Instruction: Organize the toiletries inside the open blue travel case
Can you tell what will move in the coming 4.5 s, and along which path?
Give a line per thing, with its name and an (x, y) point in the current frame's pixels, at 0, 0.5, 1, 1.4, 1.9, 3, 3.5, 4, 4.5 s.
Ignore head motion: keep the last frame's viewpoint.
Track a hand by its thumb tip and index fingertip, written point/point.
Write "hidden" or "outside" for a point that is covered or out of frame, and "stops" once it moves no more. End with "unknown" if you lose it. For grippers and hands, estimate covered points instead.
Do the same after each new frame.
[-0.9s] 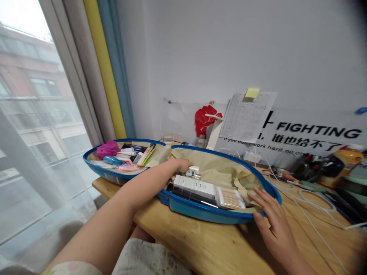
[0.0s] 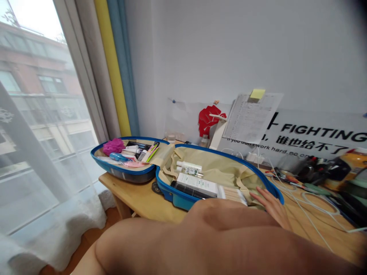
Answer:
translucent blue tube: (119, 157) (119, 157) (119, 157) (119, 157) (127, 154) (229, 181) stops
left hand: outside/(237, 251) (204, 245)/(222, 217) (188, 187)/(199, 165) (120, 155)/(126, 152) (119, 155)/(124, 150) (221, 183)/(223, 176) (224, 173)/(228, 170) (144, 144)/(147, 144) (145, 157)/(140, 158)

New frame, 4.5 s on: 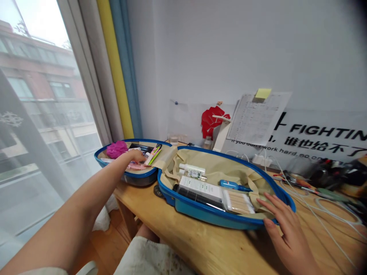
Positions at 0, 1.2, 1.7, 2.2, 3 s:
left hand: (147, 159)/(142, 161) (189, 175)/(191, 175) (160, 144)/(159, 142) (149, 164)/(146, 162) (190, 159)/(191, 154)

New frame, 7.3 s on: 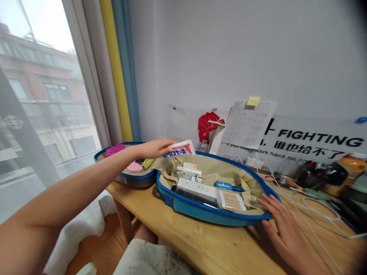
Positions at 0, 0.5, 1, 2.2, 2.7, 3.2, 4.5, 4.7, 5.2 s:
toothpaste tube: (180, 149) (199, 166) (223, 177) (225, 180) stops
green and pink slim packet: (147, 163) (147, 163) (147, 163) (147, 163) (147, 163) (153, 155) (200, 185) stops
left hand: (173, 149)/(177, 146) (195, 165)/(198, 163) (219, 175)/(220, 174) (197, 155)/(201, 155) (126, 159)/(132, 155) (152, 164)/(148, 162) (191, 185)/(193, 181) stops

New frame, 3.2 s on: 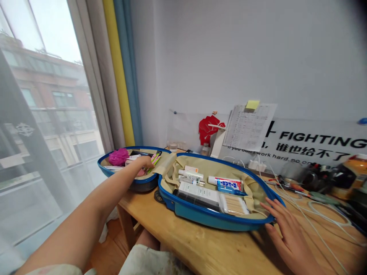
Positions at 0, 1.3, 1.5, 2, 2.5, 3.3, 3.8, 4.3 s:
green and pink slim packet: (154, 159) (201, 188) (201, 188) (201, 188) (197, 186) stops
green and pink slim packet: hidden hidden hidden hidden hidden (154, 157) (177, 144) (201, 190)
left hand: (154, 167)/(149, 166) (192, 189)/(194, 184) (192, 190)/(194, 185) (193, 189)/(194, 185) (164, 151)/(165, 151) (155, 166)/(150, 166) (174, 151)/(171, 148) (191, 194)/(192, 185)

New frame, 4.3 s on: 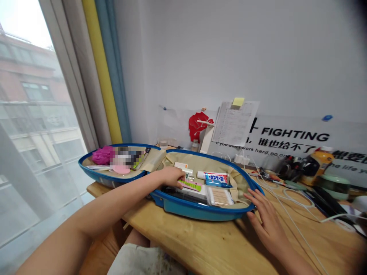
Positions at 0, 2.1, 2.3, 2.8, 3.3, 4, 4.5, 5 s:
green and pink slim packet: (138, 162) hidden (171, 153) (189, 189) (188, 188) (182, 189) stops
round pink puff in clear wrapper: (121, 170) (121, 170) (121, 170) (121, 170) (121, 170) (122, 161) (123, 158) (189, 174)

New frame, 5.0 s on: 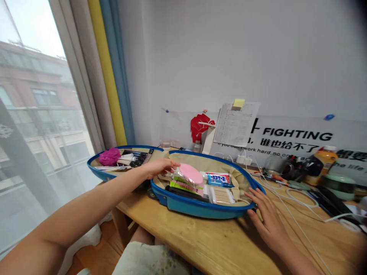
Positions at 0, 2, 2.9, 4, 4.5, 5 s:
round pink puff in clear wrapper: (191, 173) (185, 189) stops
cream cosmetic bottle: (127, 157) (128, 157) hidden (188, 172) (183, 171) (183, 171)
left hand: (174, 165)/(178, 166) (123, 164)/(126, 161) unknown

